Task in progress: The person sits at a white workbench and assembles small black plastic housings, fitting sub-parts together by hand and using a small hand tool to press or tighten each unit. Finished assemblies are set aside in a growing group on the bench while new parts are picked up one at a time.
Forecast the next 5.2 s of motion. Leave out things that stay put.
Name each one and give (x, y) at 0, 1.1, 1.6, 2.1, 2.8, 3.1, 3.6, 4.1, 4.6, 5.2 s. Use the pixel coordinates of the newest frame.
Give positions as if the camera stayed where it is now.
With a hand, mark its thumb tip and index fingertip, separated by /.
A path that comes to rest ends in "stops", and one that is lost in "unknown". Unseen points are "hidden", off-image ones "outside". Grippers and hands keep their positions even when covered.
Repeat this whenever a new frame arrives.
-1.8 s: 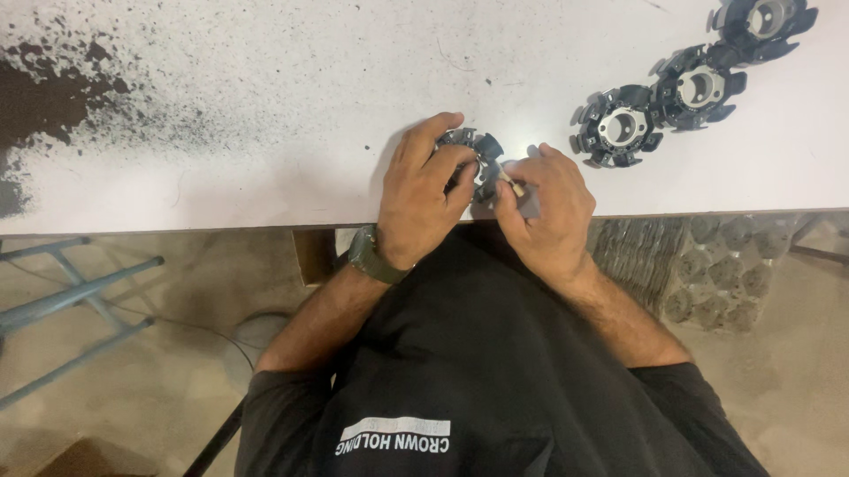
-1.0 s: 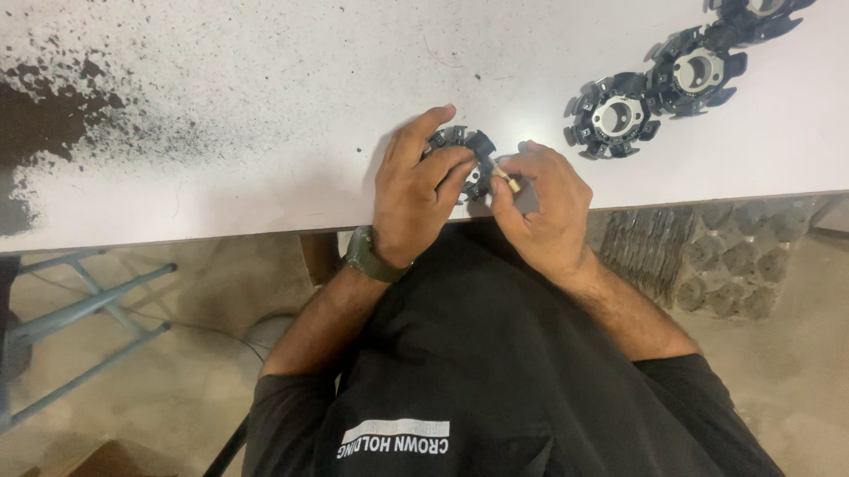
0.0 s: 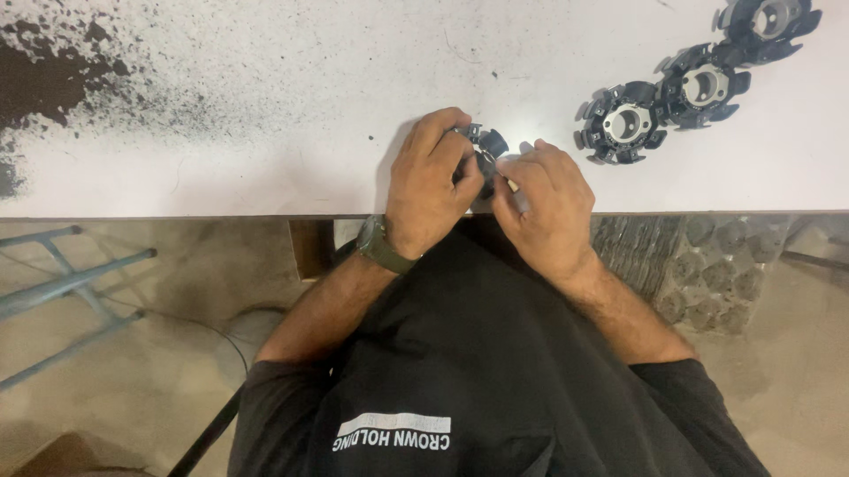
small blade with taped handle: (507, 182) (517, 158) (516, 159) (513, 166) (506, 189) (506, 189) (507, 177) (495, 197) (726, 134) (797, 145)
black stator with metal hub: (471, 160) (472, 167) (468, 168) (473, 178) (474, 180) (476, 180) (475, 184) (475, 177) (485, 178) (655, 135)
left hand: (468, 160)/(463, 152) (468, 159)/(463, 131) (456, 170)/(461, 157) (454, 173)/(455, 162) (461, 167)/(462, 154) (463, 168)/(464, 153) (454, 175)/(453, 164) (452, 178)/(452, 165) (510, 215)/(493, 128) (653, 174)/(712, 67)
right hand: (497, 177)/(504, 167) (509, 159)/(516, 150) (504, 157)/(512, 148) (500, 166)/(509, 152) (495, 185)/(501, 176) (495, 186)/(499, 174) (499, 180)/(508, 168) (485, 188)/(487, 179) (717, 140)/(743, 136) (786, 157)/(817, 152)

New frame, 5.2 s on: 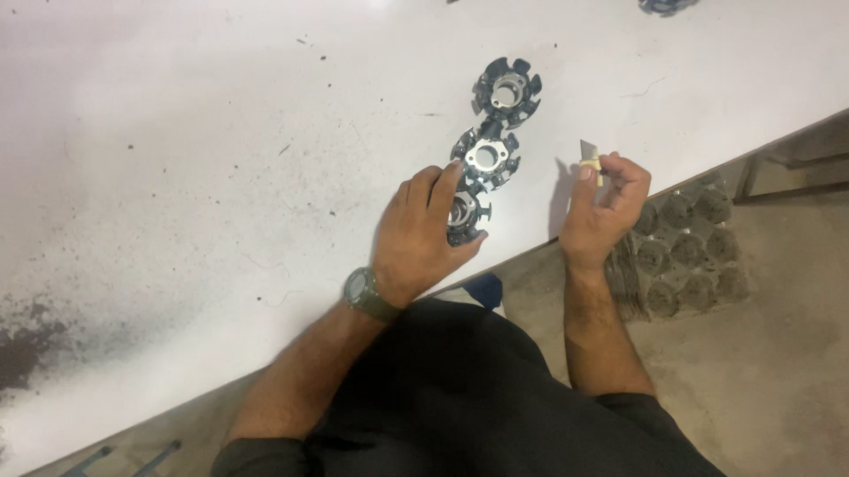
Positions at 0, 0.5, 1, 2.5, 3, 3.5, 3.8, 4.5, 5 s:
small blade with taped handle: (590, 162) (595, 167) (627, 153) (317, 259) (395, 218) (415, 211) (393, 230) (357, 253) (363, 255)
black stator with metal hub: (458, 212) (512, 154) hidden hidden hidden hidden hidden hidden hidden
black stator with metal hub: (507, 91) (507, 91) (508, 62) (515, 64) stops
small black coil bobbin: hidden hidden hidden hidden hidden (293, 266) (287, 262) (351, 285) (359, 279)
small black coil bobbin: hidden hidden hidden hidden (275, 211) (310, 214) stops
left hand: (482, 235)/(458, 156) (531, 186)/(526, 104) (570, 80)/(517, 37) outside (330, 257)/(290, 198) (278, 299)/(266, 305) (303, 273)/(289, 254) (343, 314)/(330, 280) (332, 325)/(323, 318)
right hand: (589, 173)/(607, 161) (592, 178)/(609, 170) (627, 155)/(648, 147) (321, 266)/(328, 258) (399, 230)/(409, 219) (426, 219)/(429, 208) (408, 248)/(394, 241) (371, 297)/(359, 267) (369, 295)/(363, 270)

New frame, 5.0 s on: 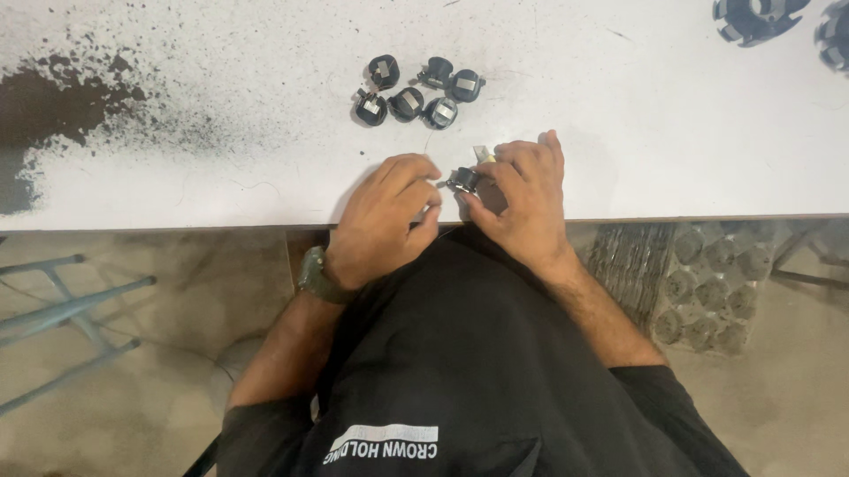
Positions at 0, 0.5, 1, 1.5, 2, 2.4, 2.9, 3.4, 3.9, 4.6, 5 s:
small blade with taped handle: (484, 156) (484, 160) (507, 146) (477, 157) (474, 155) (473, 158) (473, 158) (471, 160) (472, 157) (492, 190) (476, 212)
left hand: (436, 210)/(436, 198) (471, 191)/(462, 180) (439, 205)/(454, 174) (442, 198)/(446, 188) (436, 217)/(451, 189) (404, 181)/(401, 177) (436, 198)/(455, 161) (409, 201)/(406, 196) (435, 204)/(448, 178) (441, 199)/(435, 186) (440, 203)/(437, 194)
right hand: (468, 200)/(480, 171) (468, 198)/(483, 171) (492, 183)/(495, 164) (472, 179)/(482, 177) (467, 176)/(480, 175) (467, 178)/(480, 180) (466, 179)/(479, 179) (463, 178)/(478, 180) (466, 176)/(479, 175) (482, 198)/(490, 186) (470, 215)/(475, 204)

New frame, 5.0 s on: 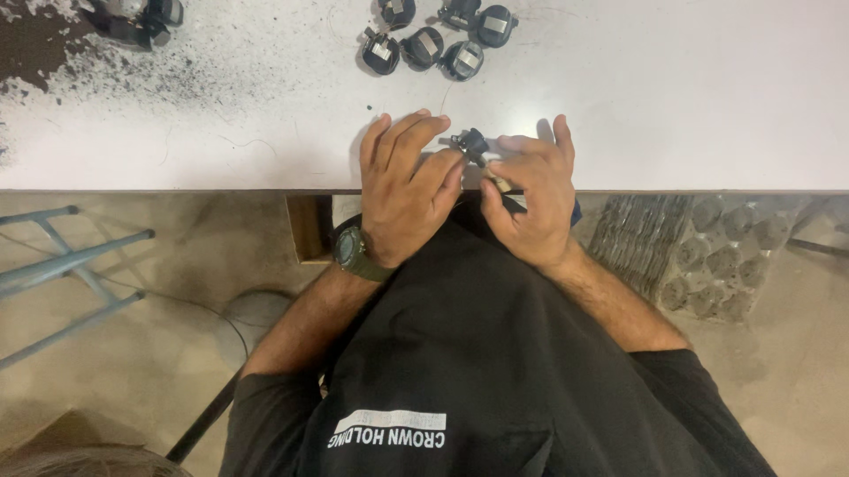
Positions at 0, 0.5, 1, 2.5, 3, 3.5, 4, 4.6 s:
small blade with taped handle: (496, 176) (491, 182) (489, 180) (492, 119) (490, 126) (492, 185) (572, 126) (503, 117)
small black coil bobbin: (472, 146) (470, 146) (469, 143) (466, 144) (464, 153) (476, 160) (546, 101) (632, 67)
small black coil bobbin: (463, 60) (463, 60) (463, 60) (463, 60) (463, 60) (463, 60) (463, 60) (474, 145)
left hand: (456, 165)/(454, 155) (457, 169)/(456, 166) (454, 163)/(451, 156) (450, 167)/(450, 154) (439, 164)/(434, 158) (457, 176)/(447, 170) (477, 110)/(455, 79) (491, 160)/(467, 114)
right hand: (489, 180)/(497, 168) (482, 178)/(486, 169) (485, 178)/(487, 171) (467, 166)/(479, 134) (468, 175)/(477, 139) (483, 184)/(488, 168) (559, 134)/(569, 116) (481, 170)/(490, 132)

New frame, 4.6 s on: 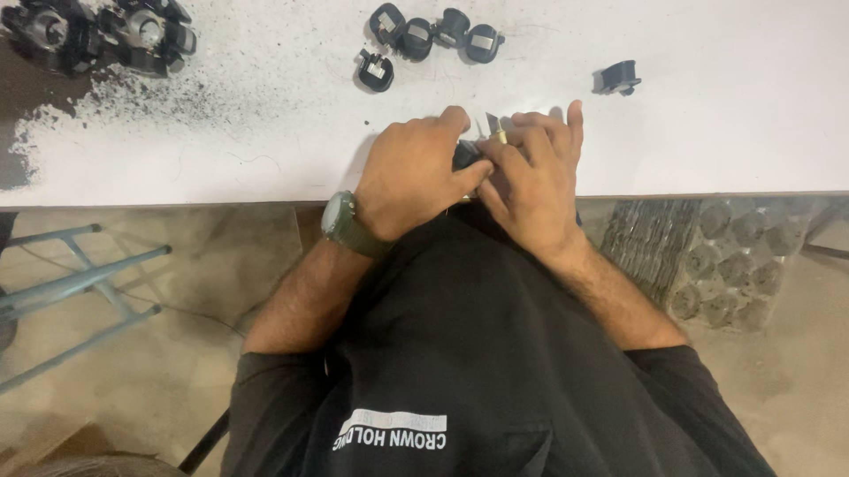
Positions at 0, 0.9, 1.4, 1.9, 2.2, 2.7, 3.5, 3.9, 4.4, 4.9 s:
small blade with taped handle: (496, 129) (498, 135) (546, 147) (490, 192) (487, 195) (485, 196) (513, 145) (486, 139) (483, 144) (481, 147)
small black coil bobbin: (467, 156) (470, 163) (465, 161) (466, 162) (466, 163) (463, 163) (459, 159) (462, 168) (463, 170) (461, 177)
left hand: (485, 170)/(461, 127) (461, 192)/(453, 174) (458, 187)/(450, 171) (452, 184)/(451, 170) (457, 183)/(457, 177) (453, 181)/(449, 173) (442, 182)/(444, 139) (436, 170)/(435, 160) (370, 150)/(384, 119) (439, 183)/(442, 170)
right hand: (477, 180)/(484, 143) (473, 185)/(490, 151) (528, 176)/(537, 159) (484, 191)/(489, 184) (480, 193)/(483, 184) (481, 196)/(486, 194) (497, 184)/(495, 164) (469, 188)/(474, 154) (464, 191)/(474, 158) (467, 194)/(470, 164)

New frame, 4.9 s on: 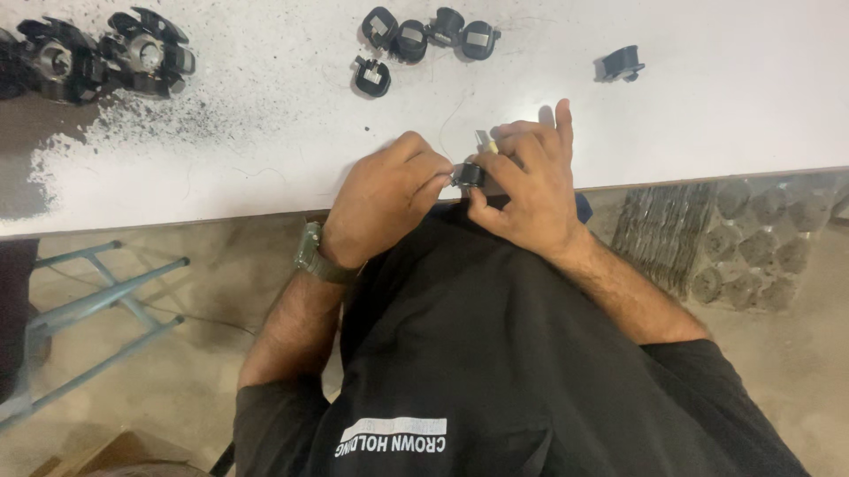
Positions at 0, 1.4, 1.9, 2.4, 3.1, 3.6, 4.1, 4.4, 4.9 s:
small blade with taped handle: (486, 143) (506, 195) (508, 198) (508, 196) (571, 119) (478, 123) (507, 126) (524, 137) (502, 192)
small black coil bobbin: (467, 175) (488, 173) (489, 170) (490, 170) (629, 63) stops
small black coil bobbin: (476, 40) (476, 40) (476, 40) (476, 40) (480, 47) (465, 164) (483, 152) (474, 157) (474, 157)
left hand: (445, 183)/(447, 170) (471, 181)/(460, 178) (472, 182)/(464, 179) (473, 181)/(464, 178) (492, 76)/(481, 42) (446, 159)/(475, 142) (461, 168)/(465, 153) (464, 177)/(460, 166) (467, 181)/(464, 171)
right hand: (474, 191)/(476, 162) (501, 194)/(499, 181) (502, 193)/(503, 184) (506, 194)/(505, 184) (577, 147)/(568, 135) (479, 178)/(479, 136) (481, 169)/(498, 143) (499, 180)/(500, 154) (495, 191)/(496, 180)

